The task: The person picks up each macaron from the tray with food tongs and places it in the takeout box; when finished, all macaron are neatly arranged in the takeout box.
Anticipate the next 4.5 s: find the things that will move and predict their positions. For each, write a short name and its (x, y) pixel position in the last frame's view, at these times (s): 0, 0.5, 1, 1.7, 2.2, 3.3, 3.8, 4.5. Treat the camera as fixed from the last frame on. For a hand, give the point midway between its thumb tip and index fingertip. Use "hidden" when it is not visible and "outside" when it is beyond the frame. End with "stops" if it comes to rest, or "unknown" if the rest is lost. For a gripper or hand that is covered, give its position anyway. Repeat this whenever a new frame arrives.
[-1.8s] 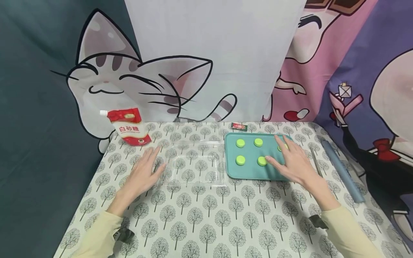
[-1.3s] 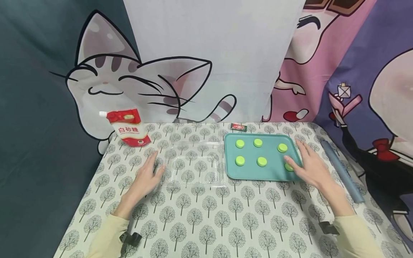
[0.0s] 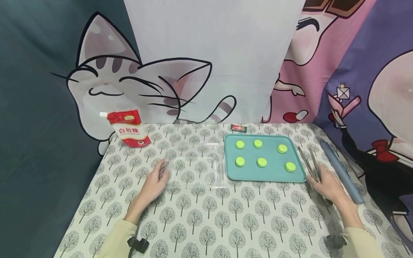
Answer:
metal food tongs: (315, 172) (316, 172) (317, 174) (320, 175) (312, 180) (309, 183) (303, 172) (275, 159)
green macaron: (290, 167) (290, 167) (290, 167) (290, 167) (290, 167) (289, 165) (282, 153) (251, 142)
right hand: (315, 170) (319, 175) (322, 178) (325, 180) (323, 191) (319, 194) (313, 185) (283, 169)

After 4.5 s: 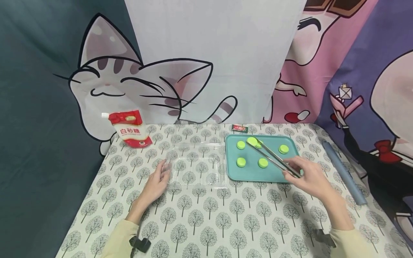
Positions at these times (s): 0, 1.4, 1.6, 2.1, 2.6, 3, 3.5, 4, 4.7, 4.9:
metal food tongs: (276, 159) (205, 162) (202, 162) (201, 162) (215, 159) (235, 158) (262, 161) (284, 173) (286, 178) (286, 177)
green macaron: (252, 142) (186, 158) (183, 159) stops
right hand: (285, 169) (215, 166) (211, 166) (209, 166) (223, 165) (244, 167) (272, 172) (292, 183) (295, 187) (295, 187)

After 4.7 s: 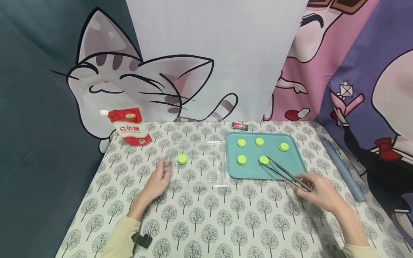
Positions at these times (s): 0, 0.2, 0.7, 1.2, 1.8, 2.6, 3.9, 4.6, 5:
metal food tongs: (287, 176) (287, 175) (288, 172) (278, 162) (254, 156) (225, 158) (230, 157) (261, 160) (265, 165)
green macaron: (263, 160) (264, 160) (264, 154) (253, 145) (229, 141) (203, 153) (199, 158) stops
right hand: (296, 185) (296, 185) (297, 182) (287, 173) (264, 164) (235, 165) (241, 164) (270, 167) (274, 173)

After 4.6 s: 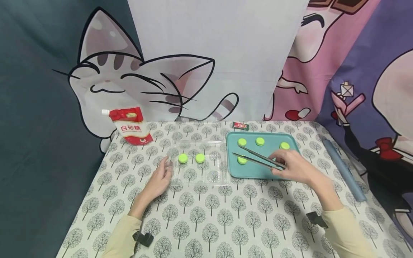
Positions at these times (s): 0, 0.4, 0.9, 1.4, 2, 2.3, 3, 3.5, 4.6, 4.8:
metal food tongs: (261, 159) (266, 165) (265, 166) (266, 163) (256, 152) (243, 152) (231, 156) (230, 158) (255, 153) (265, 150)
green macaron: (242, 159) (242, 159) (243, 158) (243, 153) (232, 143) (220, 146) (213, 154) (213, 158) stops
right hand: (271, 166) (275, 172) (274, 174) (276, 171) (267, 160) (254, 159) (240, 159) (239, 164) (264, 159) (274, 157)

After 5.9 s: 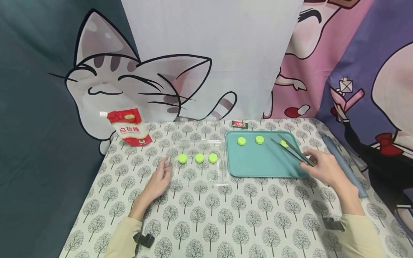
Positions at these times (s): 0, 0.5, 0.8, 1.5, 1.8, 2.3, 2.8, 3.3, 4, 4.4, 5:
metal food tongs: (296, 151) (300, 154) (300, 155) (299, 155) (296, 152) (283, 148) (264, 148) (240, 152) (215, 162) (206, 169) (201, 173)
green macaron: (284, 143) (284, 143) (284, 143) (283, 141) (279, 137) (264, 133) (242, 132) (217, 139) (192, 155) (184, 165) (181, 172)
right hand: (303, 160) (308, 163) (309, 163) (308, 163) (304, 161) (292, 158) (273, 156) (250, 160) (225, 169) (216, 173) (210, 177)

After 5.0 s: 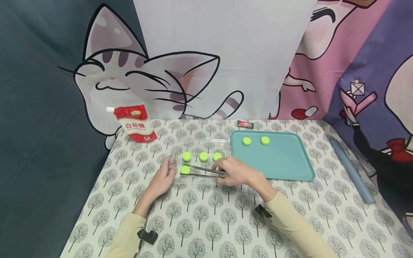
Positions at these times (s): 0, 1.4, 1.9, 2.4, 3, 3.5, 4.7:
metal food tongs: (206, 172) (264, 154) (280, 150) (283, 151) (282, 152) (281, 150) (250, 155)
green macaron: (265, 140) (265, 140) (265, 140) (265, 140) (266, 139) (263, 135) (227, 141)
right hand: (214, 177) (273, 163) (289, 159) (291, 158) (290, 159) (289, 158) (260, 162)

